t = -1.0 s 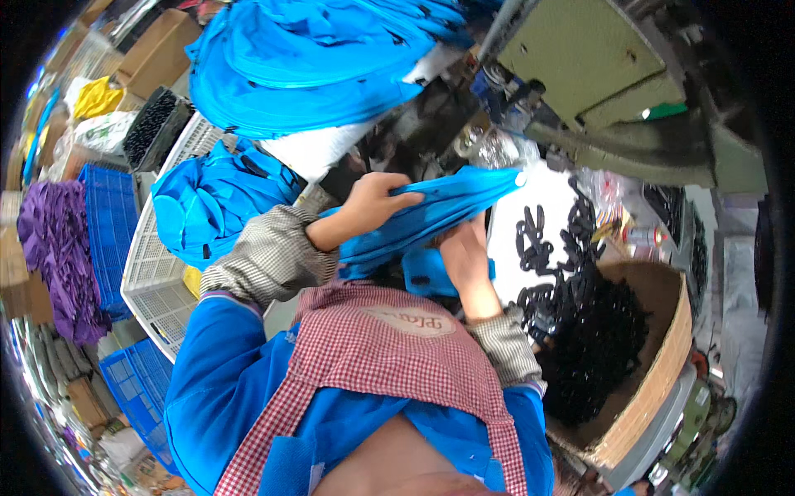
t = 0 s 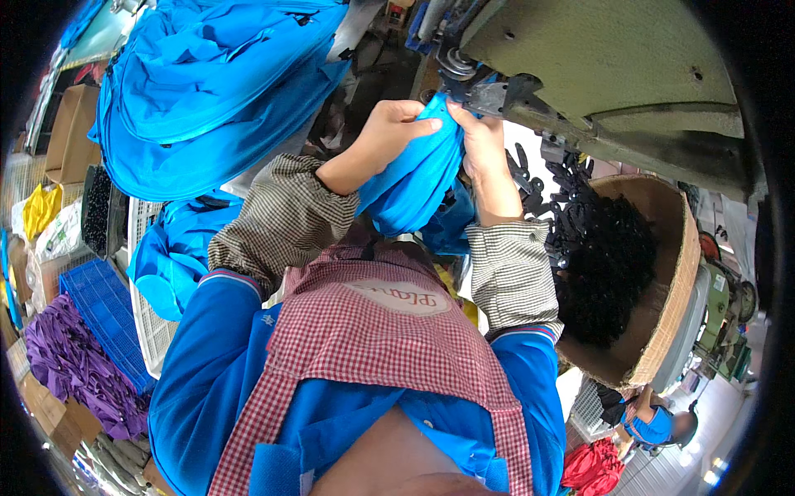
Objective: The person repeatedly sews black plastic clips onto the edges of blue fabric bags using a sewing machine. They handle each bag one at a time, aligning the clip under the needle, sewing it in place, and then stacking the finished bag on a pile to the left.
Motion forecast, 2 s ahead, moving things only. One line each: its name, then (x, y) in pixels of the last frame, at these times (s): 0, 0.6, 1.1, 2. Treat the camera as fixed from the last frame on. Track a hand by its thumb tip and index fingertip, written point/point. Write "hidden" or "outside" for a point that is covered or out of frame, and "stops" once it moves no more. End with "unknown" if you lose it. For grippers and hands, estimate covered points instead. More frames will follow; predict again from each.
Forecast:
black plastic clip: hidden hidden (510, 202) (450, 147)
left hand: (435, 126)/(439, 124) (411, 129)/(418, 132) (417, 134)/(425, 136) (422, 131)/(433, 135)
right hand: (447, 103)/(457, 85) (500, 162)/(501, 159) (511, 195)/(525, 179) (451, 163)/(451, 174)

